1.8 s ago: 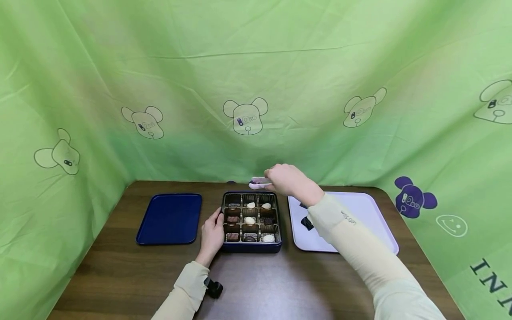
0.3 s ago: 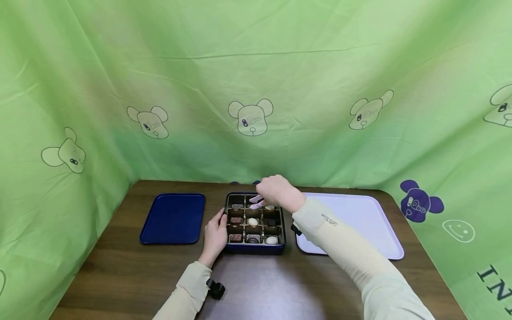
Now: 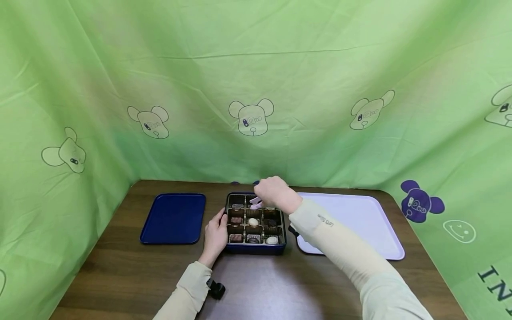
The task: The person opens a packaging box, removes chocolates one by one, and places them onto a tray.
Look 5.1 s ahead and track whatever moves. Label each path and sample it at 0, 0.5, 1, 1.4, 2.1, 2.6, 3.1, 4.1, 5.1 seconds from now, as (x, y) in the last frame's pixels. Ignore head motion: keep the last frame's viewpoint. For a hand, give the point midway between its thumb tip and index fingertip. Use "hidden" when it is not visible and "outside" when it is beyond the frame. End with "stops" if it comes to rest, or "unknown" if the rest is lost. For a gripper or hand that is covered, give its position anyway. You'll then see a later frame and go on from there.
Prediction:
small pink tongs: (258, 202) (255, 203) (254, 206) (254, 206) (254, 205) (255, 205) (254, 201) (269, 191) (300, 190)
white heart-shaped chocolate: hidden hidden hidden hidden hidden (254, 204) (252, 201) (264, 192) (294, 191)
right hand: (276, 203) (272, 201) (271, 204) (270, 205) (270, 206) (273, 204) (275, 200) (291, 192) (321, 192)

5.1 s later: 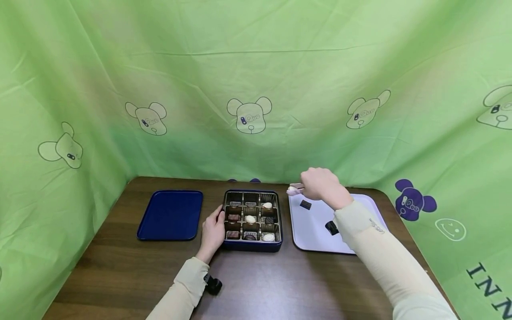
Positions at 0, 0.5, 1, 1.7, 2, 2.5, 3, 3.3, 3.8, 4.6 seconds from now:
small pink tongs: (297, 188) (316, 193) (323, 198) (323, 203) (321, 203) (321, 199) (303, 186) (290, 185) (276, 195) (270, 200)
white heart-shaped chocolate: (291, 189) (311, 194) (319, 199) (319, 204) (319, 204) (319, 206) (319, 206) (319, 206) hidden hidden
right hand: (317, 190) (335, 194) (341, 200) (342, 203) (343, 202) (341, 198) (324, 188) (310, 188) (297, 197) (289, 199)

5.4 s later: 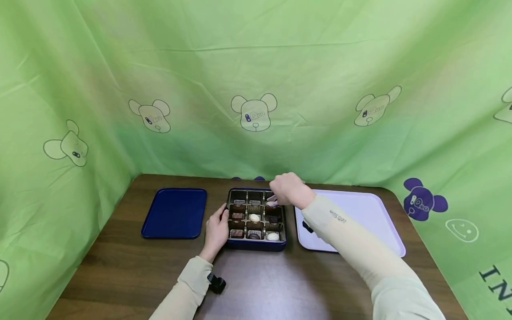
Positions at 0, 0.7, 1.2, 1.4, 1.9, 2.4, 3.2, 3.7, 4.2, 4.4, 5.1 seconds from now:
small pink tongs: (274, 200) (273, 201) (273, 201) (273, 200) (274, 197) (274, 193) (291, 191) (302, 192) (309, 196) (311, 198) (316, 207)
white oval chocolate: (271, 204) (271, 204) (271, 203) (271, 202) (270, 198) (269, 196) (285, 193) (295, 194) (302, 197) (304, 200) (311, 210)
right hand: (291, 199) (289, 201) (292, 200) (293, 199) (298, 194) (298, 192) (314, 192) (324, 194) (330, 198) (332, 200) (336, 206)

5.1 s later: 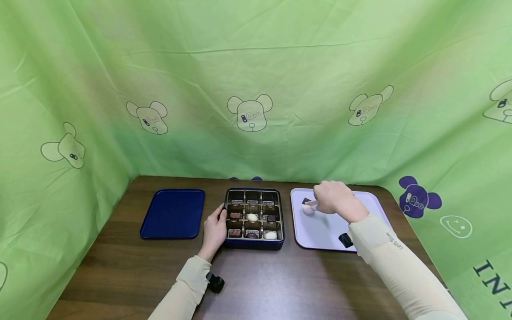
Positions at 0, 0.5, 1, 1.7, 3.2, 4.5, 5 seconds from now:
small pink tongs: (312, 206) (312, 209) (312, 209) (302, 195) (256, 197) (239, 210) (236, 213)
right hand: (332, 204) (328, 209) (330, 207) (325, 196) (276, 197) (262, 209) (257, 211)

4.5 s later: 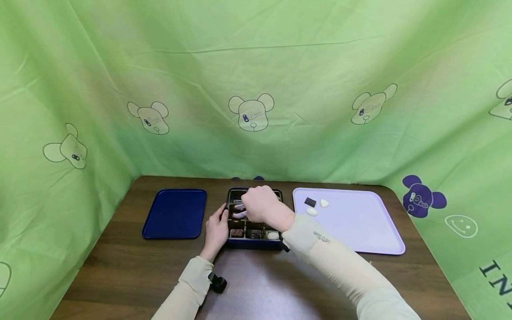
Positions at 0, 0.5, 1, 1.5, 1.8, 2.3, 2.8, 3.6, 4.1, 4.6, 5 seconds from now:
small pink tongs: (241, 211) (238, 213) (234, 216) (234, 216) (235, 215) (236, 210) (236, 207) (238, 199) (260, 194) (280, 189) (291, 190)
brown rectangular chocolate: (238, 213) (238, 213) (236, 214) (235, 216) (234, 216) (234, 210) (233, 207) (234, 200) (255, 194) (275, 189) (285, 190)
right hand: (264, 210) (259, 211) (254, 212) (254, 212) (257, 212) (260, 208) (262, 206) (262, 202) (285, 197) (302, 193) (312, 194)

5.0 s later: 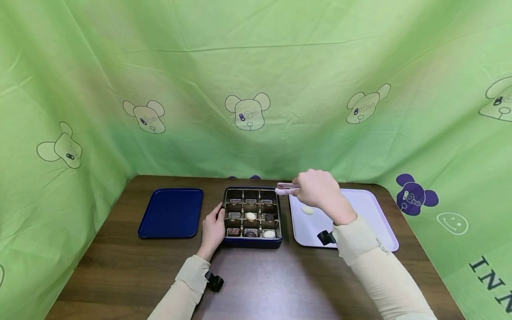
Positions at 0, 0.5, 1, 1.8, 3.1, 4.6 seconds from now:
small pink tongs: (287, 188) (296, 191) (310, 198) (326, 211) (325, 207) (256, 211)
brown rectangular chocolate: (282, 188) (290, 191) (305, 197) (322, 212) (322, 217) (322, 217)
right hand: (307, 192) (317, 195) (330, 200) (348, 215) (343, 212) (279, 214)

